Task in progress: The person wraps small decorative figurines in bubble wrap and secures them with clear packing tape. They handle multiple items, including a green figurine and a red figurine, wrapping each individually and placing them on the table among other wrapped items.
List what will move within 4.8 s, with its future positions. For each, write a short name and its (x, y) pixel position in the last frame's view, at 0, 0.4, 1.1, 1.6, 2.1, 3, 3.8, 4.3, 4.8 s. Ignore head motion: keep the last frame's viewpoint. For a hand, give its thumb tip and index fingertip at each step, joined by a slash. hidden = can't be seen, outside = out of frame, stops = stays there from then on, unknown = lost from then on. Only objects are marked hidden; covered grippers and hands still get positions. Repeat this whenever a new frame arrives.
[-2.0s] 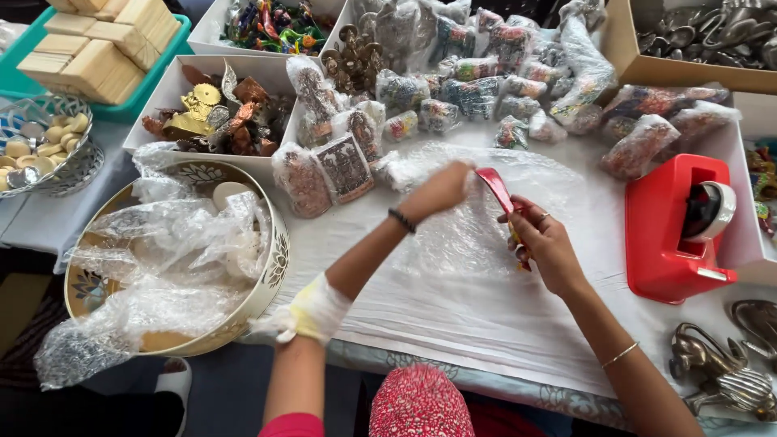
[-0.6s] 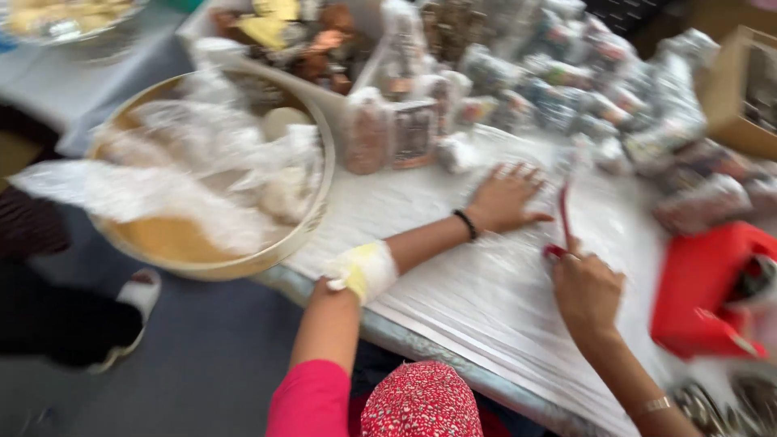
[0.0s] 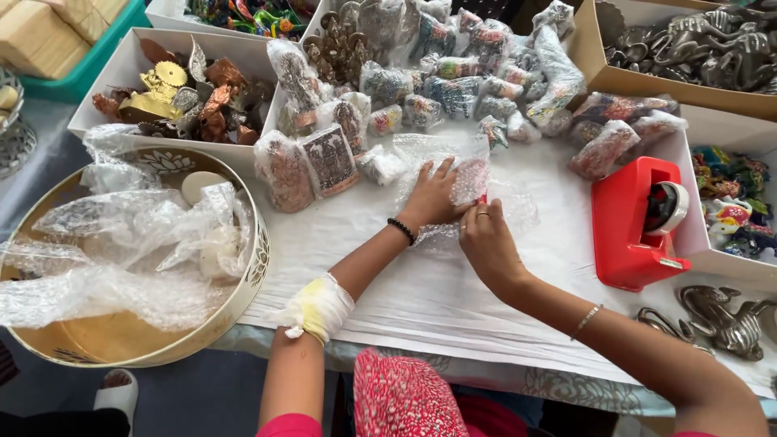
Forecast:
red peacock figurine: (481, 192) (477, 203) (477, 211) (460, 195) (477, 215) (504, 222) (500, 223) (490, 221) (495, 216)
clear bubble wrap sheet: (461, 188) (461, 194) (470, 196) (444, 182) (466, 208) (515, 196) (516, 200) (513, 200) (523, 198)
left hand: (473, 207)/(470, 174) (468, 204)/(461, 183) (463, 200)/(478, 195) (456, 202)/(478, 188) (455, 215)/(463, 206) (474, 221)/(469, 197) (465, 209)/(459, 187) (450, 195)/(443, 196) (470, 218)/(465, 199)
right hand: (483, 231)/(484, 216) (529, 192)/(541, 166) (538, 203)/(533, 192) (538, 198)/(530, 189) (498, 249)/(469, 193) (463, 233)/(489, 180) (583, 198)/(576, 175) (481, 231)/(480, 209) (489, 225)/(487, 202)

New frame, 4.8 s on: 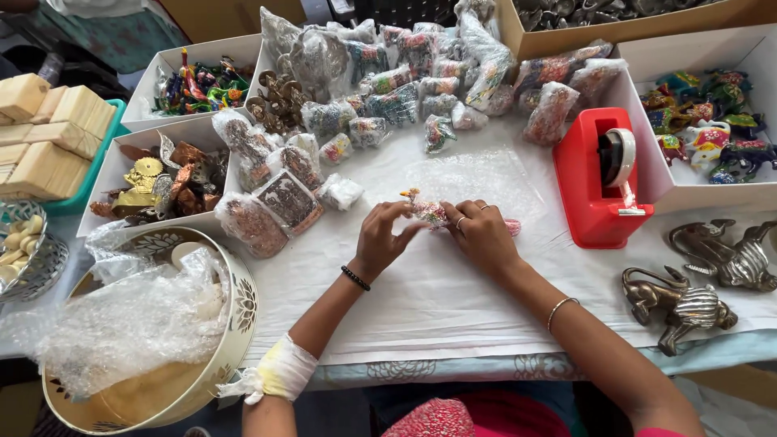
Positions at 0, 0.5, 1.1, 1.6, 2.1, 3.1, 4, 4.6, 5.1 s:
red peacock figurine: (449, 217) (446, 219) (446, 218) (447, 208) (452, 223) (457, 222) (441, 196) (501, 167) (503, 154)
clear bubble wrap sheet: (471, 194) (459, 193) (461, 195) (471, 193) (472, 192) (462, 193) (419, 182) (472, 147) (469, 139)
left hand: (423, 225)/(411, 210) (400, 208)/(411, 194) (401, 197)/(404, 186) (420, 217)/(417, 197) (416, 221)/(419, 197) (433, 238)/(439, 215) (392, 217)/(377, 170) (398, 164)/(401, 162) (419, 174)/(424, 168)
right hand: (449, 227)/(441, 205) (476, 194)/(499, 160) (515, 175)/(526, 173) (521, 158)/(535, 158) (524, 160)/(537, 159) (440, 258)/(433, 218) (461, 220)/(446, 212) (504, 183)/(496, 164) (510, 174)/(499, 157)

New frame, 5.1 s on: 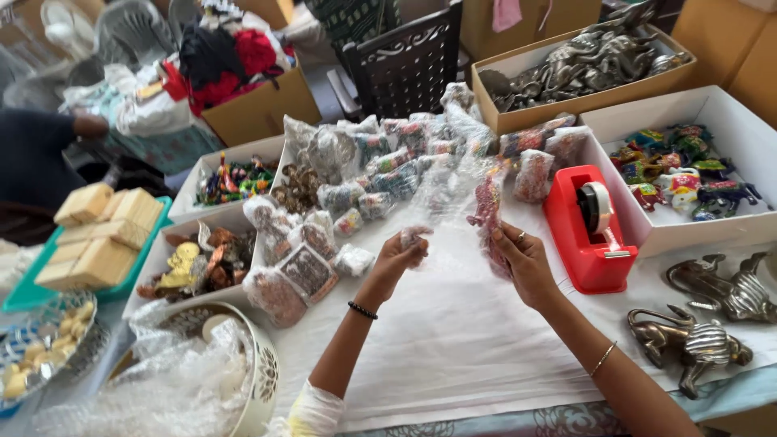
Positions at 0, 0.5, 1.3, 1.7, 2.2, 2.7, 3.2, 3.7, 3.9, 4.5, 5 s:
red peacock figurine: (489, 216) (488, 202) (456, 237) (421, 274) (427, 273) (417, 272) (408, 267) (415, 265) (411, 267) (404, 263) (401, 268)
clear bubble wrap sheet: (459, 206) (457, 182) (464, 214) (442, 288) (441, 284) (431, 280) (417, 269) (433, 272) (427, 270) (423, 279) (416, 272)
left hand: (419, 239)/(424, 234) (451, 237)/(448, 213) (462, 227)/(471, 222) (421, 263)/(437, 255) (422, 269)/(435, 260) (413, 267)/(426, 258) (402, 262)/(416, 251) (409, 263)/(424, 255) (407, 264)/(418, 251) (398, 262)/(416, 255) (399, 266)/(405, 253)
right hand: (497, 233)/(487, 219) (489, 229)/(484, 216) (477, 242)/(484, 216) (462, 270)/(457, 265) (460, 277)/(467, 276) (445, 290)/(438, 265) (460, 308)/(454, 299) (448, 291)/(444, 272) (449, 288)/(446, 273) (460, 301)/(448, 288) (450, 315)/(449, 309)

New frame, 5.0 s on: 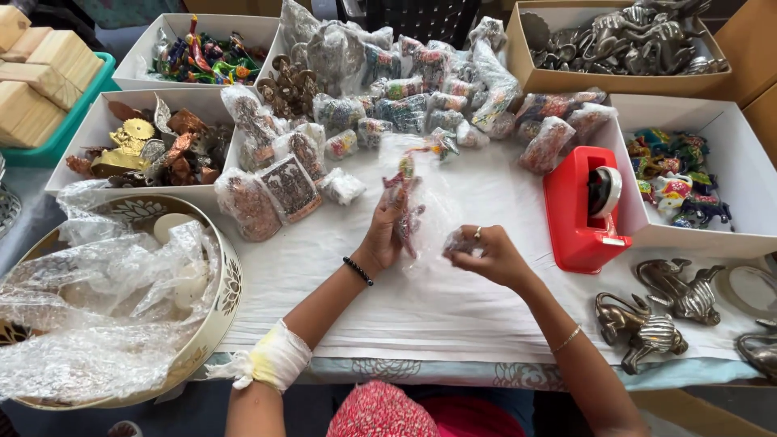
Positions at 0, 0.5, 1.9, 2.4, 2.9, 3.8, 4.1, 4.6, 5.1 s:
red peacock figurine: (403, 198) (410, 205) (432, 238) (426, 257) (462, 241) (460, 234) (460, 234) (471, 240) (465, 238)
clear bubble wrap sheet: (421, 206) (414, 224) (419, 247) (418, 264) (439, 230) (437, 222) (437, 220) (461, 227) (455, 229)
left hand: (403, 195)/(409, 182) (406, 202)/(421, 199) (429, 233)/(445, 247) (435, 240)/(453, 247) (372, 189)/(403, 193) (381, 187)/(388, 197) (385, 181)/(385, 205) (448, 237)/(457, 219) (439, 235)/(423, 211)
right hand: (451, 258)/(450, 251) (454, 259)/(441, 225) (492, 209)/(497, 210) (456, 240)/(459, 233) (462, 217)/(471, 224) (465, 216)/(479, 217) (465, 217)/(477, 218) (465, 219)/(478, 216) (478, 209)/(484, 197)

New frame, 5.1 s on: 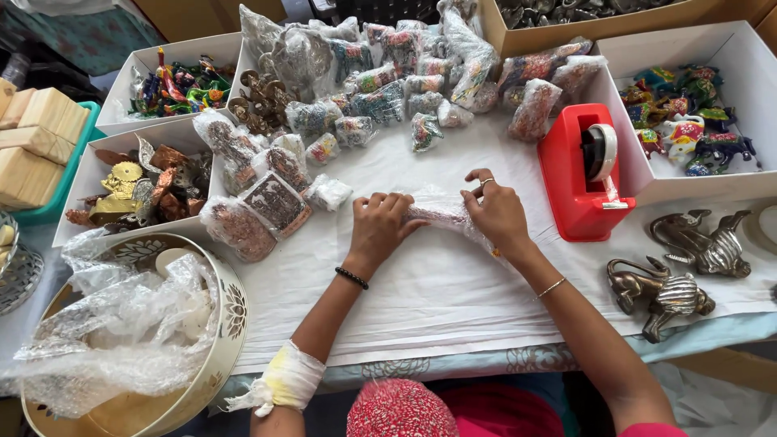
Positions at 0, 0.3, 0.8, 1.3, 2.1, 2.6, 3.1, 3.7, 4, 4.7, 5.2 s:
red peacock figurine: (455, 222) (435, 222) (431, 216) (444, 234) (447, 200) stops
clear bubble wrap sheet: (443, 215) (426, 215) (424, 211) (443, 232) (447, 200) stops
piece of clear tape: hidden hidden hidden hidden hidden hidden hidden hidden hidden (609, 227) (568, 243)
left hand: (428, 223)/(409, 201) (416, 223)/(407, 205) (410, 228)/(401, 211) (425, 252)/(419, 235) (428, 225)/(410, 203) (416, 220)/(418, 201) (415, 218)/(419, 201) (415, 216)/(416, 203) stops
right hand: (463, 192)/(468, 178) (443, 225)/(434, 208) (452, 220)/(434, 197) (442, 235)/(430, 234) (621, 193)/(628, 194) (673, 200)/(657, 186) (637, 229)/(630, 238) (604, 230)/(613, 251) (601, 232)/(613, 259) (604, 226)/(616, 251) (564, 240)/(585, 258)

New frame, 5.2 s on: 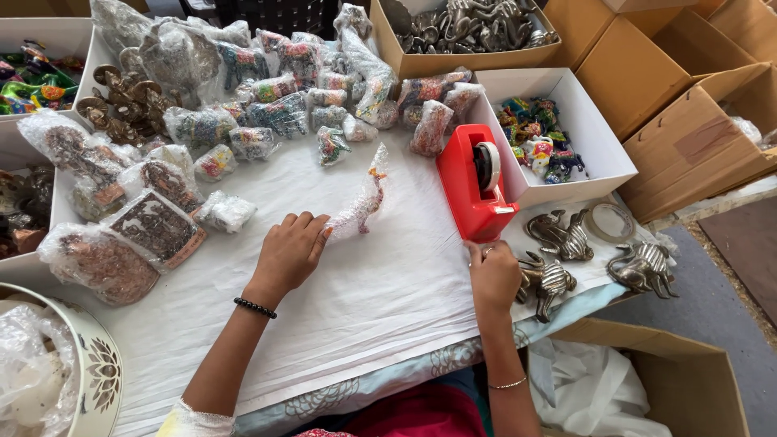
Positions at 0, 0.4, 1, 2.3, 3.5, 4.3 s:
red peacock figurine: (358, 211) (356, 204) (353, 210) (348, 206) (319, 188) (337, 205)
clear bubble wrap sheet: (358, 209) (355, 202) (352, 208) (347, 204) (315, 196) (331, 213)
piece of clear tape: (469, 244) (423, 248) (332, 223) (338, 231) hidden hidden
left hand: (328, 230)/(325, 219) (325, 230)/(322, 216) (322, 233)/(318, 230) (329, 243)/(319, 220) (300, 224)/(321, 224) (306, 225)/(324, 238)
right hand: (466, 241)/(483, 255) (427, 244)/(437, 252) (332, 219)/(346, 241) (343, 235)/(346, 241) (364, 203)/(391, 195) (375, 188)/(384, 181)

